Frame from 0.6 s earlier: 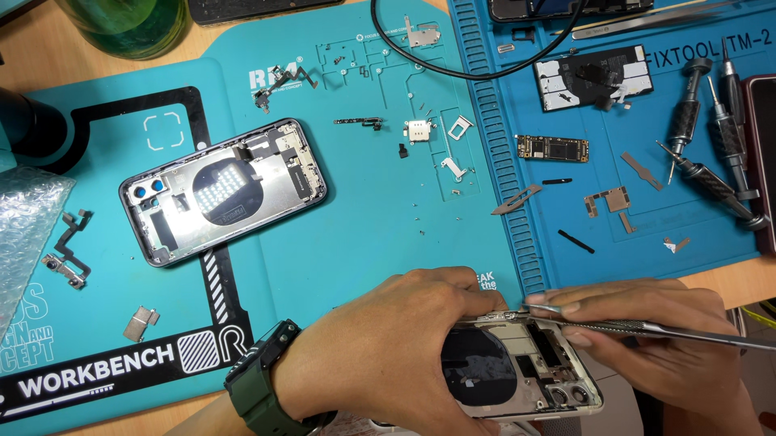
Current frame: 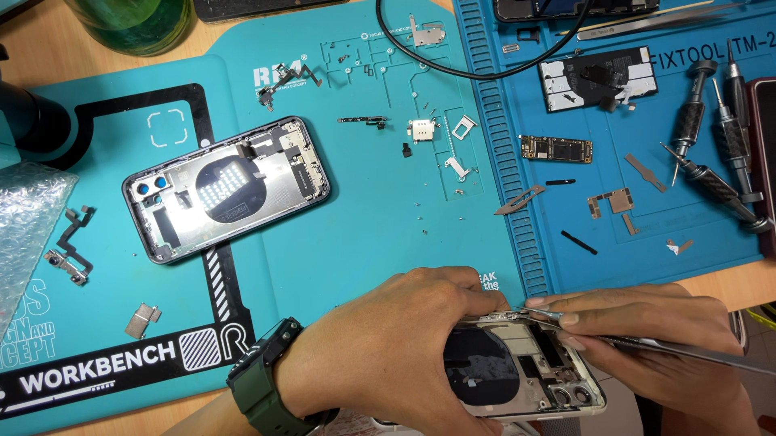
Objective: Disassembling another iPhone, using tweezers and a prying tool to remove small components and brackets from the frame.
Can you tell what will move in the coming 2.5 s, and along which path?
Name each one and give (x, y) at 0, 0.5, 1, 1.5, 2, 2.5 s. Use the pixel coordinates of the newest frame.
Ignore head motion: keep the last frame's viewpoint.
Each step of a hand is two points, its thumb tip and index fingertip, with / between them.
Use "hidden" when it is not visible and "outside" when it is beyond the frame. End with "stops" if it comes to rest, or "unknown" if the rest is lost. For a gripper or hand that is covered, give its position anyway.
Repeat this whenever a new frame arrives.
metal prying tool: (657, 346) (656, 346) (658, 360) (657, 344) (656, 339) (656, 310)
right hand: (567, 339)/(560, 318) (565, 337)/(566, 318) (580, 359)/(554, 321) (564, 341)/(563, 318) (562, 335)/(567, 318) (569, 318)/(572, 306)

